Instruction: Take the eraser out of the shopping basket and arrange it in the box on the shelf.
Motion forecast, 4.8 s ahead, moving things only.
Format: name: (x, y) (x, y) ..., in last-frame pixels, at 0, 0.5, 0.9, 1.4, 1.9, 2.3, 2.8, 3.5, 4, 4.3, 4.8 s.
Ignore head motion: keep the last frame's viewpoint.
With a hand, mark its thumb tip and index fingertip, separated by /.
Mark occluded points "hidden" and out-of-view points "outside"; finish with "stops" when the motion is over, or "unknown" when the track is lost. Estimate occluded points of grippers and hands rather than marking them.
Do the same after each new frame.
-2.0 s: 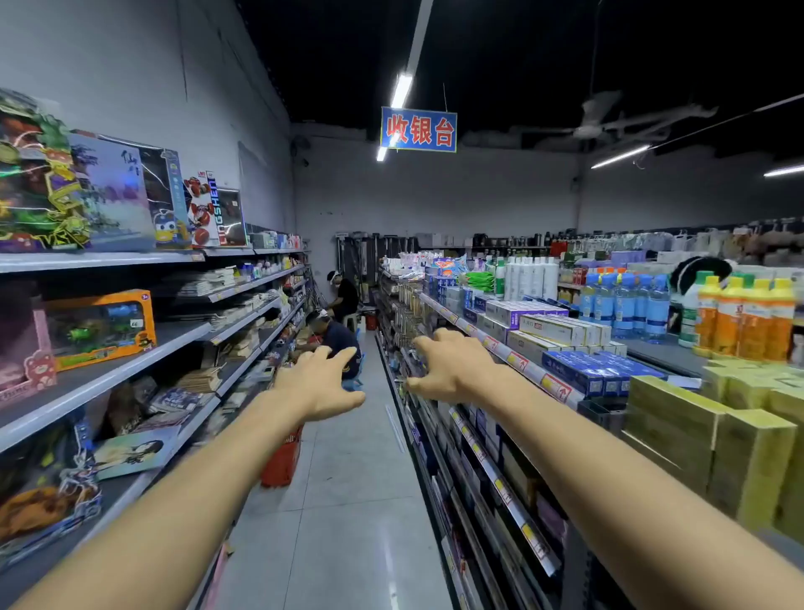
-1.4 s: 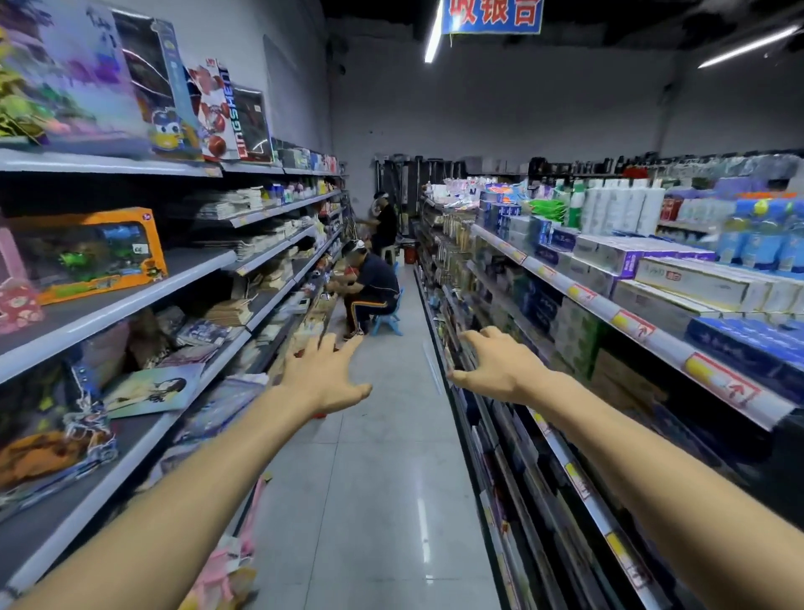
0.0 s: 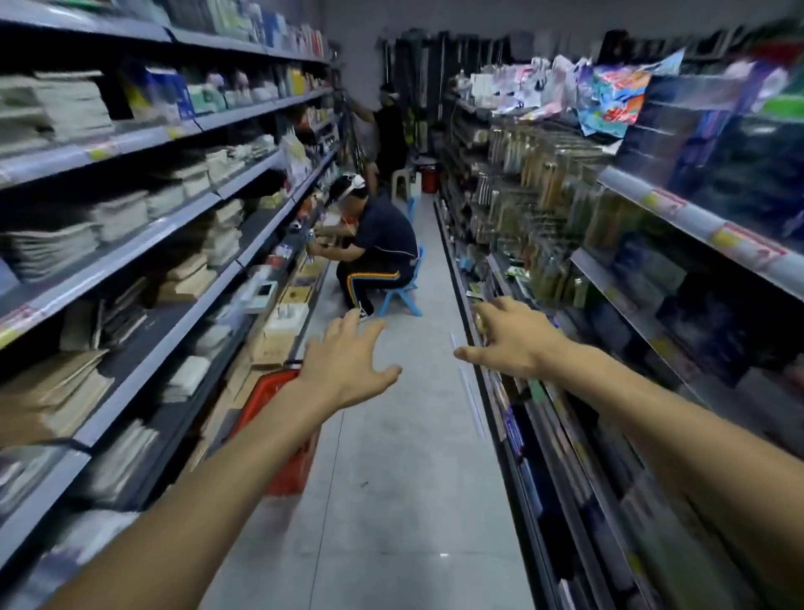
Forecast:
left hand: (399, 367)/(384, 317) (397, 233)/(388, 205) (419, 184)/(411, 164) (420, 154)/(413, 143) (430, 154)/(425, 143) (424, 147)/(419, 135) (409, 140)/(401, 131) (381, 148)/(372, 144) (356, 149)/(347, 152) (351, 154)/(342, 159) (353, 191)/(347, 194)
right hand: (453, 350)/(474, 308) (434, 225)/(449, 206) (443, 177)/(453, 165) (441, 153)/(449, 143) (440, 152)/(445, 144) (429, 144)/(433, 136) (413, 139)/(414, 133) (387, 149)/(385, 145) (361, 151)/(357, 149) (354, 150)/(349, 153) (357, 194)/(351, 195)

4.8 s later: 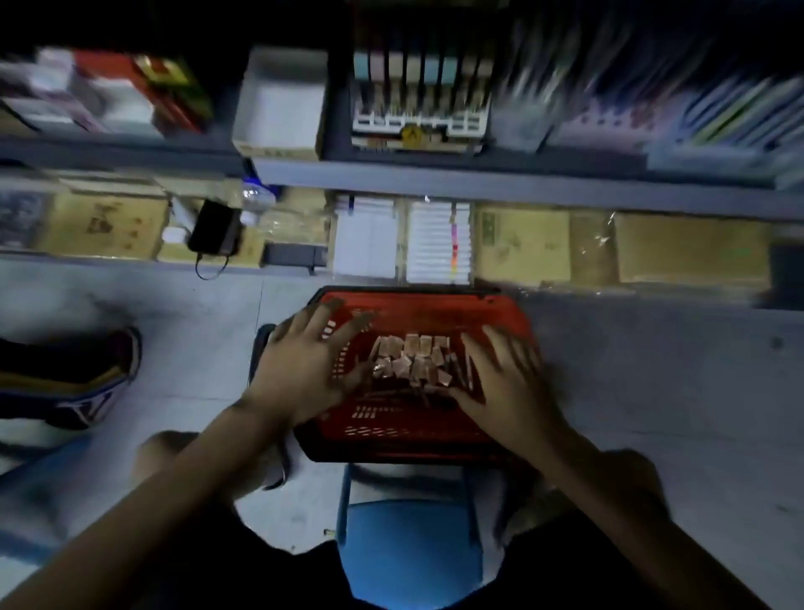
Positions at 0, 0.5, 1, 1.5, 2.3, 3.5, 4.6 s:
bunch of tan-sleeved erasers: hidden hidden hidden hidden hidden (401, 352) (383, 345)
left hand: (372, 363)/(367, 313) (369, 355)/(366, 320) (361, 381)/(355, 341) (339, 382)/(335, 355) (339, 369)/(332, 348) (340, 366)/(331, 347) (381, 335)/(393, 345)
right hand: (454, 386)/(469, 338) (441, 374)/(448, 345) (464, 404)/(471, 367) (480, 396)/(484, 365) (402, 381)/(402, 339) (397, 366)/(396, 348) (387, 360)/(379, 333)

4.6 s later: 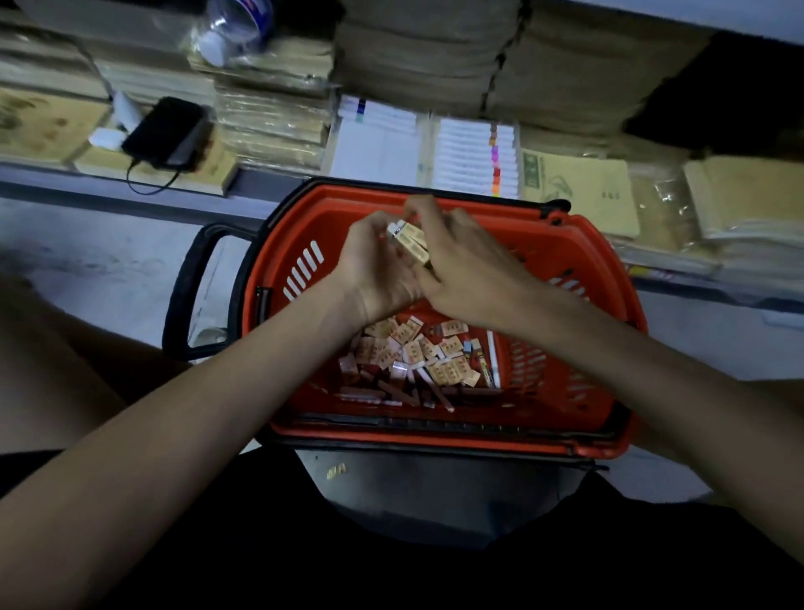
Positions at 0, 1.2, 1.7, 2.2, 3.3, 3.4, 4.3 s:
bunch of tan-sleeved erasers: (410, 240) (325, 310) (359, 309) (373, 280) (353, 320) (349, 319) (392, 193)
pair of tan-sleeved erasers: hidden hidden (451, 303) (375, 287) (354, 331) (351, 330) hidden
left hand: (406, 229)/(430, 232) (344, 284)/(356, 287) (373, 279)/(392, 281) (380, 228)/(395, 248) (349, 281)/(373, 295) (346, 281)/(370, 295) (385, 112)/(427, 136)
right hand: (414, 267)/(405, 217) (462, 359)/(465, 337) (449, 319)/(460, 313) (371, 314)/(377, 242) (469, 364)/(464, 358) (460, 363)/(460, 368) (399, 121)/(408, 109)

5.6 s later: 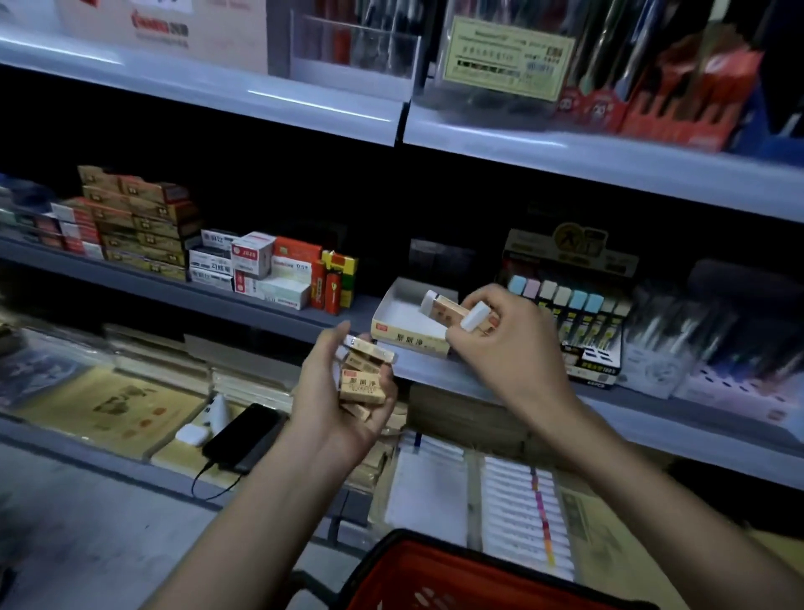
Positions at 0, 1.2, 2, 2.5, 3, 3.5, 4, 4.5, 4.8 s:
bunch of tan-sleeved erasers: (362, 377) (351, 353) (348, 362) (333, 359) (332, 359) (334, 361) (342, 369) (341, 375) (328, 377)
pair of tan-sleeved erasers: (456, 312) (414, 301) (406, 315) stops
tan-sleeved white eraser: (369, 348) (351, 324) (352, 325) (415, 287) (403, 286) (387, 286) hidden hidden hidden
tan-sleeved white eraser: hidden hidden hidden (337, 339) (343, 319) (437, 282) hidden hidden hidden
tan-sleeved white eraser: hidden hidden hidden hidden hidden hidden (351, 332) (374, 312) (402, 305)
left hand: (361, 325)/(379, 341) (352, 311)/(369, 323) (349, 309)/(367, 319) (333, 309)/(356, 314) (332, 304)/(357, 316) (347, 328)/(356, 329) (337, 313)/(357, 322) (337, 314)/(363, 337) (345, 353)/(351, 343)
right hand: (450, 331)/(457, 322) (392, 315)/(404, 311) (351, 335)/(348, 321) (420, 289)/(417, 287) (337, 321)/(337, 324) (449, 286)/(450, 289) (389, 291)/(392, 306) (382, 313)/(385, 305) (402, 312)/(406, 305)

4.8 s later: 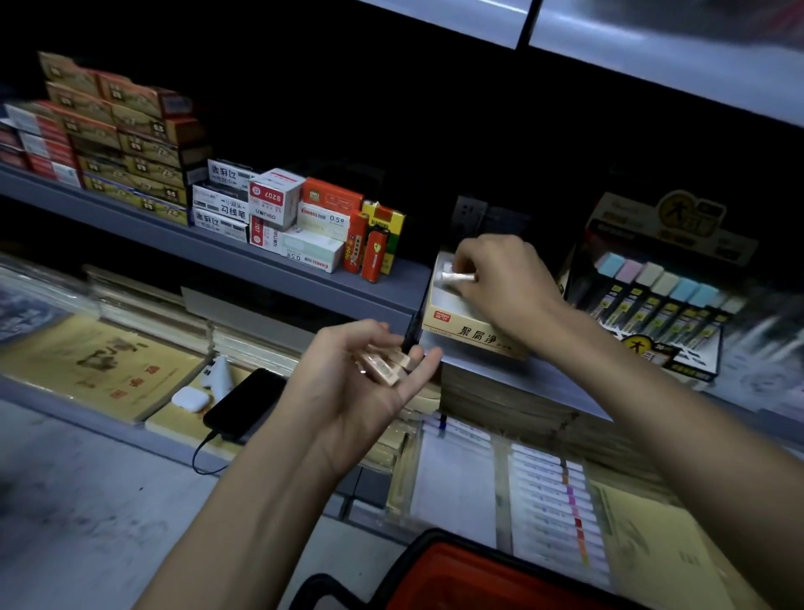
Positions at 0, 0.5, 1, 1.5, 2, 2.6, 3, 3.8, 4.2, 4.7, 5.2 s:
bunch of tan-sleeved erasers: (382, 366) (392, 335) (396, 338) (379, 330) (397, 338) (471, 296) (496, 290) hidden hidden hidden hidden
tan-sleeved white eraser: hidden (423, 301) (463, 267) (469, 272) (469, 272) hidden hidden hidden hidden hidden hidden
tan-sleeved white eraser: hidden hidden (405, 328) (447, 331) (485, 288) hidden hidden hidden hidden hidden hidden
left hand: (409, 338)/(408, 323) (417, 309)/(428, 302) (413, 320)/(423, 312) (437, 309)/(443, 310) (391, 312)/(419, 295) (449, 310)/(440, 283) (426, 328)/(429, 305) (534, 595)/(506, 481) outside/(426, 602) outside outside
right hand: (457, 284)/(463, 276) (424, 307)/(423, 297) (468, 275)/(468, 268) (457, 337)/(457, 313) (495, 296)/(496, 288) (473, 312)/(478, 291) (521, 289)/(519, 308) outside/(595, 506) outside outside outside

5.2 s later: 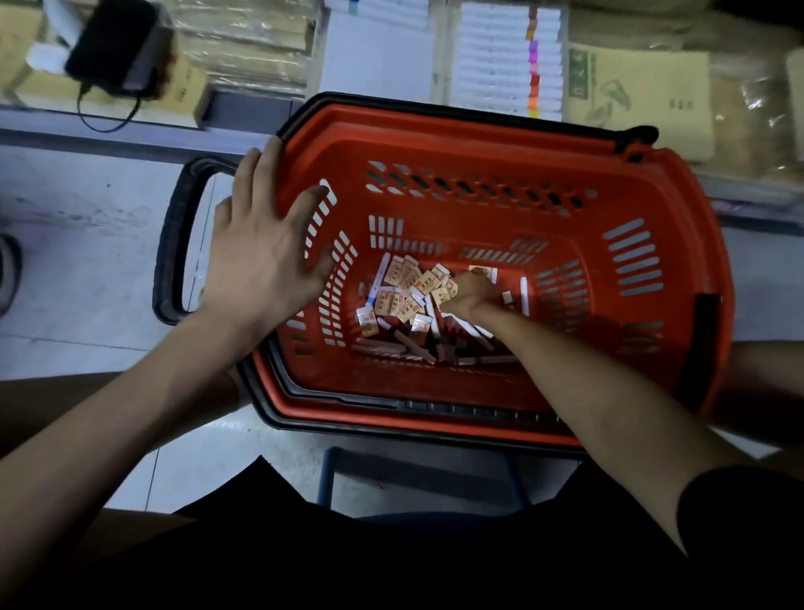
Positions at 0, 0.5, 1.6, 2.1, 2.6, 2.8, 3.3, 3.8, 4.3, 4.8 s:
bunch of tan-sleeved erasers: (445, 291) (450, 269) (321, 266) (329, 274) (362, 274) (355, 238) (335, 242) (325, 250) (320, 279) (319, 279)
pair of tan-sleeved erasers: hidden hidden (424, 279) (431, 279) (415, 208) (385, 192) (348, 216) (336, 237) (330, 261) (332, 261)
left hand: (325, 251)/(309, 187) (329, 245)/(321, 182) (342, 220)/(364, 231) (342, 244)/(358, 246) (364, 264)/(389, 226) (350, 210)/(384, 191) (349, 195)/(364, 188) (334, 212)/(348, 189) (336, 244)/(358, 221) (339, 243)/(356, 221)
right hand: (444, 309)/(456, 303) (444, 284)/(453, 273) (406, 294)/(432, 286) (421, 293)/(434, 288) (389, 224)/(398, 201) (368, 210)/(364, 178) (358, 185)/(342, 208) (394, 263)/(401, 272) (388, 267)/(419, 261) (377, 263)/(417, 262)

